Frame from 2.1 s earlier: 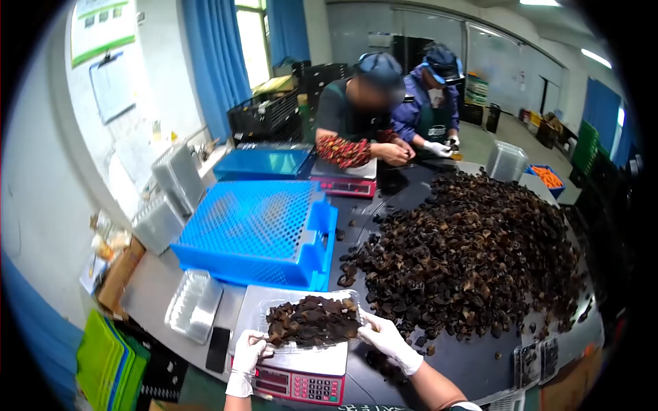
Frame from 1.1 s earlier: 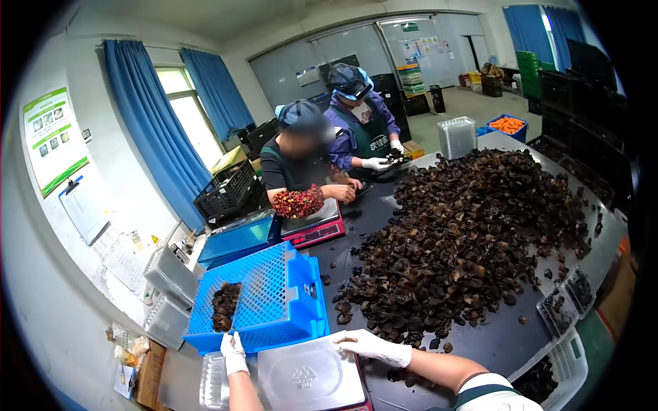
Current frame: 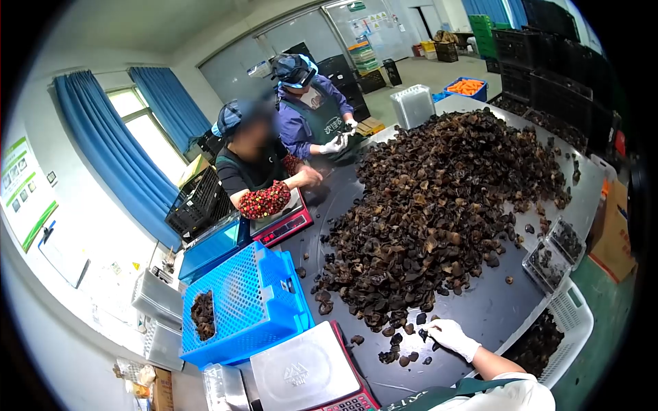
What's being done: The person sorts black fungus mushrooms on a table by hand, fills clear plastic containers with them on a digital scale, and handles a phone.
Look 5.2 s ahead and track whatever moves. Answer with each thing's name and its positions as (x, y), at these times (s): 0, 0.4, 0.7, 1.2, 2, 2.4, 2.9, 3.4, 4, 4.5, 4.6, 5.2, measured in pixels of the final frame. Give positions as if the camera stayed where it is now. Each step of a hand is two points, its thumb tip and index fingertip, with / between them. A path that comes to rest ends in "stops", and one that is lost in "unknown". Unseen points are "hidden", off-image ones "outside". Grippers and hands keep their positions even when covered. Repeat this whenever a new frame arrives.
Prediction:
empty clear plastic container: (223, 388) (226, 388) (293, 378) stops
left hand: (223, 396)/(217, 393) (252, 399)/(248, 393) (297, 410)/(286, 398) (402, 378)/(393, 355) outside (271, 410)/outside outside outside outside outside outside outside
right hand: (427, 331)/(425, 329) (429, 331)/(426, 329) (430, 330)/(429, 328) (432, 330)/(430, 327) (433, 322)/(430, 323) (417, 330)/(418, 332) (428, 322)/(427, 323) (438, 316)/(434, 316) stops

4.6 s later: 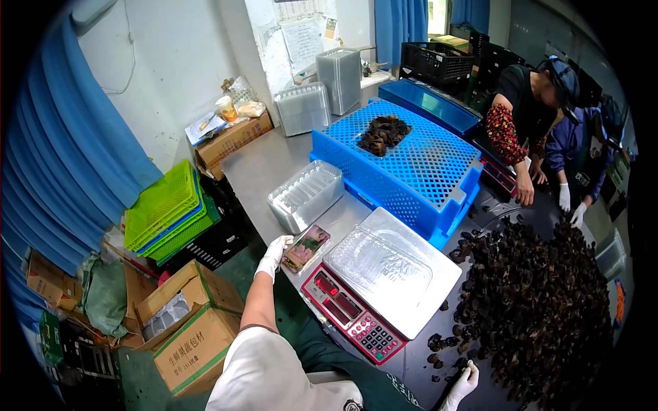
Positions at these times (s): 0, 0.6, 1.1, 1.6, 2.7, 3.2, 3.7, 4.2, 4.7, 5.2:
left hand: (284, 236)/(292, 236) (290, 258)/(295, 244) (291, 252)/(296, 243) (296, 246)/(297, 244) (295, 258)/(295, 241) (299, 247)/(298, 243) (294, 239)/(295, 241) (288, 256)/(293, 246) (296, 271)/(294, 242) (289, 270)/(292, 241)

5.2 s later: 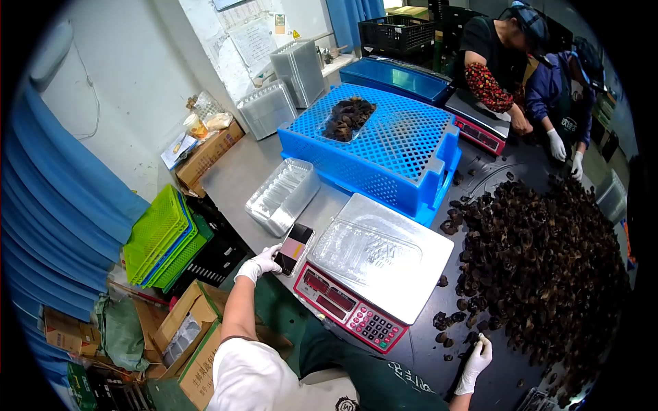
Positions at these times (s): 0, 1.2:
left hand: (281, 273)/(279, 244) (270, 263)/(280, 245)

